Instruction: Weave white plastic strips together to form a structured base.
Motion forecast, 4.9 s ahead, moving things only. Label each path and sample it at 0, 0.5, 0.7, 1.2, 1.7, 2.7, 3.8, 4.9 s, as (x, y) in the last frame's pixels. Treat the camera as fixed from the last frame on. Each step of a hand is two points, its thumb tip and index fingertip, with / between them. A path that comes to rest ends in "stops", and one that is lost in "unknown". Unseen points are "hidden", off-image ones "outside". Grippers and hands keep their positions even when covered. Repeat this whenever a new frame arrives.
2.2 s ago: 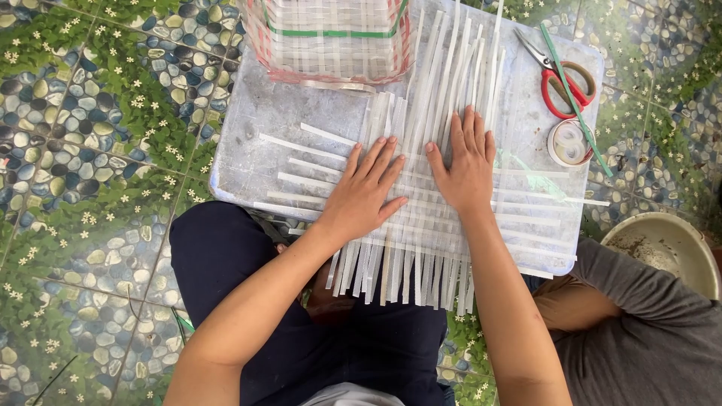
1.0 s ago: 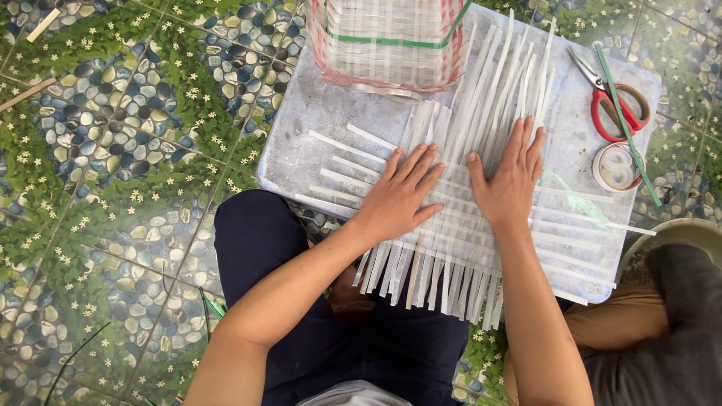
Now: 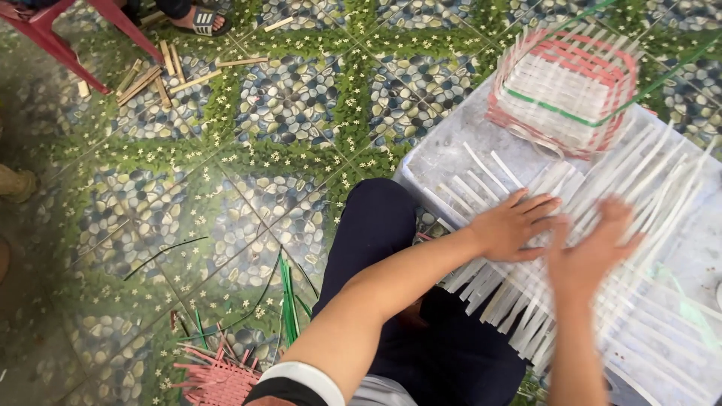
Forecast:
left hand: (543, 253)/(557, 219) (544, 250)/(557, 218) (548, 250)/(561, 219) (551, 248)/(565, 215) (555, 252)/(565, 219) (555, 256)/(566, 224) (554, 261)/(569, 227) (572, 263)/(594, 223)
right hand: (563, 221)/(593, 205) (409, 334)/(378, 284) (446, 255)/(423, 255) (446, 249)/(454, 255) (420, 236)/(443, 251) (423, 257)/(434, 259) (521, 277)/(512, 269) (591, 252)/(635, 242)

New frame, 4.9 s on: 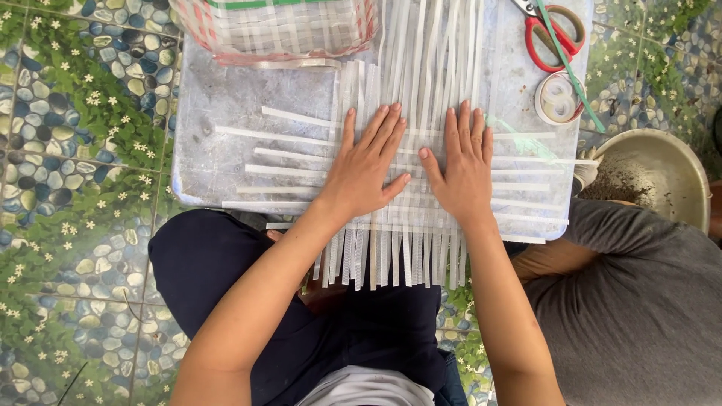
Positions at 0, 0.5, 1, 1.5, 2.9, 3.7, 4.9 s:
long white plastic strip: (479, 107) (479, 107) (479, 107) (479, 107) (473, 165) (468, 139) (472, 142)
left hand: (410, 176)/(405, 121) (409, 178)/(406, 118) (419, 178)/(406, 118) (417, 186)/(398, 128) (423, 203)/(402, 141) (420, 195)/(398, 134) (416, 191)/(398, 131)
right hand: (420, 150)/(451, 112) (420, 152)/(454, 114) (421, 156)/(457, 115) (417, 165)/(450, 126) (470, 174)/(458, 203) (445, 147)/(445, 167) (446, 145)/(443, 162)

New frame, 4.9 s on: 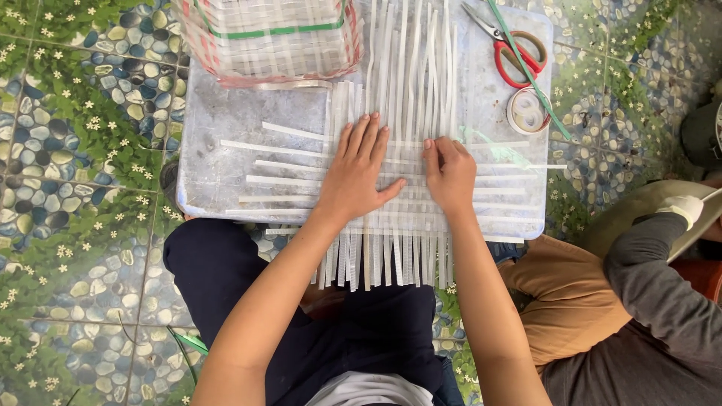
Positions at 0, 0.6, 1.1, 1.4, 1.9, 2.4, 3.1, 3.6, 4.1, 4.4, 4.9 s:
long white plastic strip: (452, 138) (449, 122) stops
left hand: (405, 182)/(387, 129) (405, 180)/(386, 127) (407, 182)/(388, 137) (364, 275)/(363, 275) (331, 384)/(313, 370) (316, 354)/(315, 347) (319, 363)/(321, 352) (347, 360)/(343, 361) (353, 362)/(352, 363) (356, 363)/(358, 355) (351, 353)/(354, 341)
right hand: (430, 140)/(428, 156) (425, 138)/(430, 121) (423, 143)/(428, 124) (414, 154)/(421, 134) (417, 153)/(422, 133) (416, 156)/(421, 136) (422, 151)/(426, 131) stops

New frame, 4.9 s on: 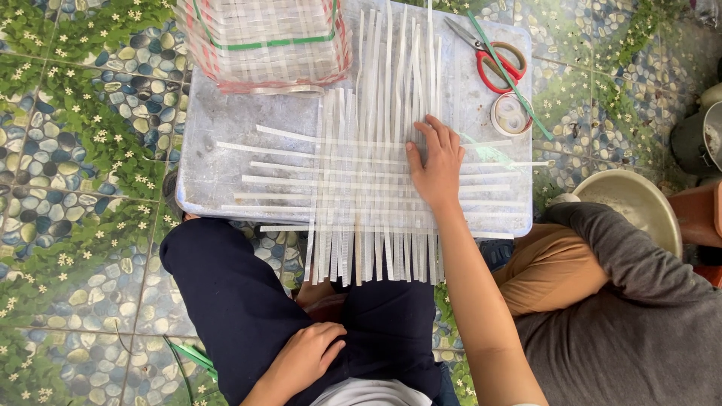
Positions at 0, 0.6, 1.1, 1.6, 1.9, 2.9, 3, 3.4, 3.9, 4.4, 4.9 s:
left hand: (344, 343)/(347, 333) (355, 340)/(351, 339) (352, 341)/(342, 347) (351, 344)/(352, 337) (360, 347)/(366, 325) (403, 180)/(387, 134) (404, 180)/(384, 132) (405, 180)/(383, 127) (403, 179)/(377, 123) (404, 177)/(378, 124) (405, 173)/(380, 124)
right hand: (411, 145)/(416, 128) (411, 145)/(415, 127) (410, 145)/(415, 128) (410, 145)/(414, 128) (411, 147)/(415, 129) (396, 154)/(410, 121) (399, 151)/(413, 120) (403, 149)/(415, 121) (403, 149)/(415, 121) (403, 152)/(417, 122) (404, 194)/(416, 160)

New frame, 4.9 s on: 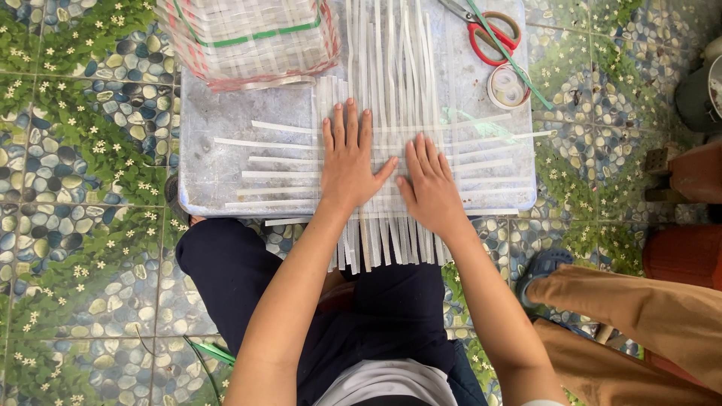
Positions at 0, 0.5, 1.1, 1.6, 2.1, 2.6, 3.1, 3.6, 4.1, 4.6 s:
long white plastic strip: (435, 126) (435, 126) (435, 126) (435, 126) (435, 126) (435, 126) (435, 126) (435, 126) (457, 132) (457, 130)
right hand: (398, 180)/(408, 144) (386, 195)/(407, 157) (381, 189)/(405, 153) (389, 172)/(406, 144) (393, 172)/(405, 140) (392, 177)/(403, 144) (394, 176)/(404, 144) (392, 178)/(403, 146) (425, 153)/(447, 122) (423, 143)/(439, 114)

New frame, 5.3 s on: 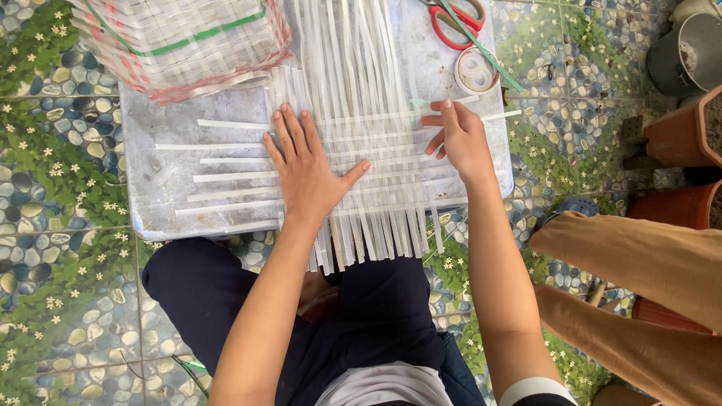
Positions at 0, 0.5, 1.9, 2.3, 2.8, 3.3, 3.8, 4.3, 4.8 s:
long white plastic strip: (421, 118) (416, 123) (423, 109) (402, 99) stops
right hand: (447, 102)/(431, 108) (442, 110)/(428, 108) (430, 109)/(423, 102) (373, 135)/(390, 103) (363, 140)/(384, 100) (365, 139)/(382, 99) (359, 144)/(376, 104) stops

